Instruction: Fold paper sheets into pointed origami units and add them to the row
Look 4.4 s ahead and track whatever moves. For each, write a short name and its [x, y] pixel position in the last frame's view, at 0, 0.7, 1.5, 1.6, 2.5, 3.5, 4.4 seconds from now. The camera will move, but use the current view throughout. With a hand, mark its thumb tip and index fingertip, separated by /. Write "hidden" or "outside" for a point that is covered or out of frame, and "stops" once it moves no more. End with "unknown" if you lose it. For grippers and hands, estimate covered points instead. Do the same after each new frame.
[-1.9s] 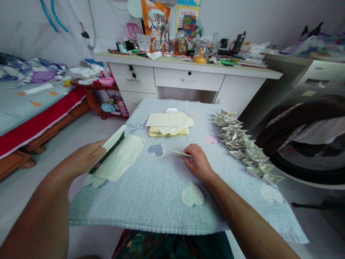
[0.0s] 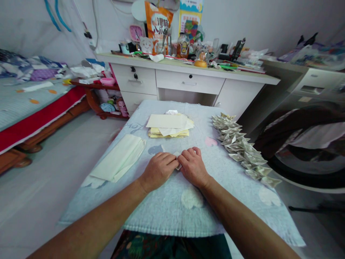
left hand: [177, 166]/[176, 167] [176, 169]/[176, 170] [170, 162]/[169, 165] [170, 163]/[168, 165] [169, 162]/[166, 164] [176, 168]/[178, 168] [172, 163]/[172, 163]
right hand: [181, 162]/[179, 163] [183, 168]/[182, 170] [181, 162]/[183, 165] [181, 162]/[184, 165] [181, 162]/[184, 165] [186, 162]/[188, 166] [178, 162]/[179, 164]

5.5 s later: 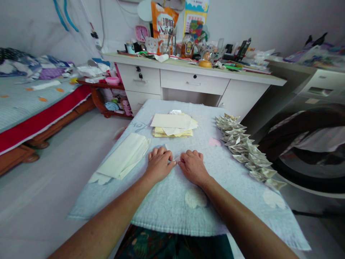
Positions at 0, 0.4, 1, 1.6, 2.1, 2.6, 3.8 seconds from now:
left hand: [174, 163]/[171, 161] [174, 163]/[171, 161] [177, 164]/[176, 160] [179, 164]/[181, 161] [179, 158]/[178, 160] [177, 156]/[176, 159] [177, 154]/[174, 154]

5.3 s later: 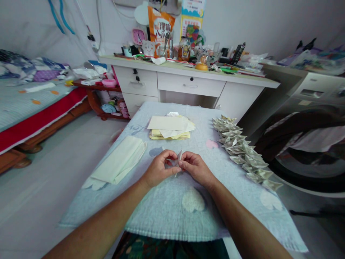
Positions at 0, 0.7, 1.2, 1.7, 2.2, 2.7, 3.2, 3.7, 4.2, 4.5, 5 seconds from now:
small folded cream origami paper: [178, 161] [173, 156] [177, 159] [174, 161] [176, 162] [176, 168] [177, 165] [173, 167] stops
left hand: [180, 168]/[177, 160] [173, 161]/[175, 154] [174, 164]/[176, 162] [172, 156]/[172, 153] [178, 165]/[174, 154] [179, 166]/[176, 168] [174, 162]/[176, 162] [168, 168]/[175, 164] [171, 169]/[172, 169] [171, 167]/[171, 168] [169, 164]/[168, 166]
right hand: [178, 163]/[182, 165] [182, 164]/[179, 154] [177, 165]/[180, 157] [181, 166]/[174, 159] [180, 161]/[180, 156] [178, 162]/[180, 165] [183, 162]/[182, 155] [177, 170]/[175, 165] [178, 168]/[178, 169] [179, 166]/[178, 168] [179, 162]/[180, 166]

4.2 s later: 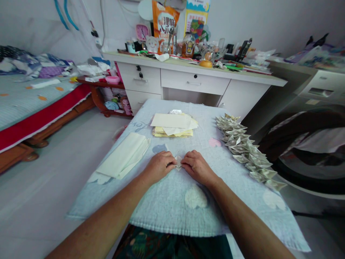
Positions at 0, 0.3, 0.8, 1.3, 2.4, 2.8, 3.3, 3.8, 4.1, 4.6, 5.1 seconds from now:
left hand: [175, 166]/[176, 166] [174, 164]/[174, 165] [172, 161]/[171, 163] [172, 160]/[170, 162] [174, 160]/[181, 159] [175, 160]/[180, 159] [171, 161]/[171, 161] [172, 162]/[170, 163] [171, 162]/[171, 164] [167, 160]/[168, 163] [175, 161]/[180, 158]
right hand: [182, 166]/[181, 166] [182, 163]/[181, 165] [183, 160]/[183, 163] [182, 160]/[185, 162] [185, 160]/[186, 161] [181, 159]/[183, 154] stops

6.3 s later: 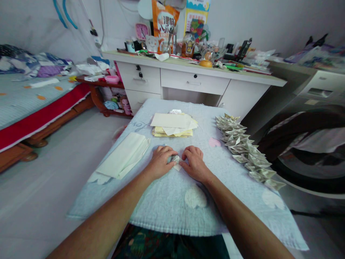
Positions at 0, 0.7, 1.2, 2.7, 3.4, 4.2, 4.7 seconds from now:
small folded cream origami paper: [177, 163] [179, 161] [181, 155] [178, 162] stops
left hand: [175, 162]/[178, 156] [179, 160]/[178, 158] [178, 158]/[176, 158] [175, 163]/[174, 165] [174, 164]/[171, 165] [175, 164]/[179, 161] [173, 165]/[179, 161]
right hand: [180, 162]/[183, 160] [182, 156]/[184, 163] [178, 161]/[182, 163] [182, 162]/[183, 164] [181, 161]/[184, 163] [179, 163]/[184, 159] [189, 160]/[188, 156]

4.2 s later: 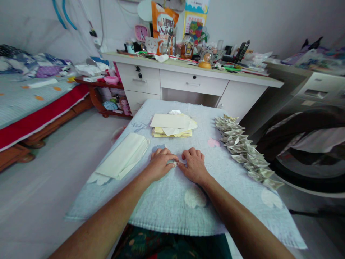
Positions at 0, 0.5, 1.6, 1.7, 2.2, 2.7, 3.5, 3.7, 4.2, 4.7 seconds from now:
small folded cream origami paper: [175, 163] [178, 163] [178, 162] [178, 162] [178, 159] [179, 159] [177, 165] [178, 164] [182, 159] [180, 159]
left hand: [174, 164]/[179, 162] [173, 166]/[179, 162] [175, 164]/[175, 164] [175, 163]/[176, 163] [177, 160]/[176, 157] [180, 164]/[178, 155] [180, 163]/[175, 160] [179, 161]/[175, 159] [183, 169]/[178, 162] [179, 165]/[176, 161]
right hand: [179, 163]/[183, 159] [188, 160]/[188, 157] [181, 164]/[183, 163] [181, 164]/[183, 162] [179, 164]/[181, 157] [180, 164]/[181, 158] [176, 170]/[179, 167] [179, 169]/[181, 166] [181, 163]/[184, 164] [180, 164]/[184, 163]

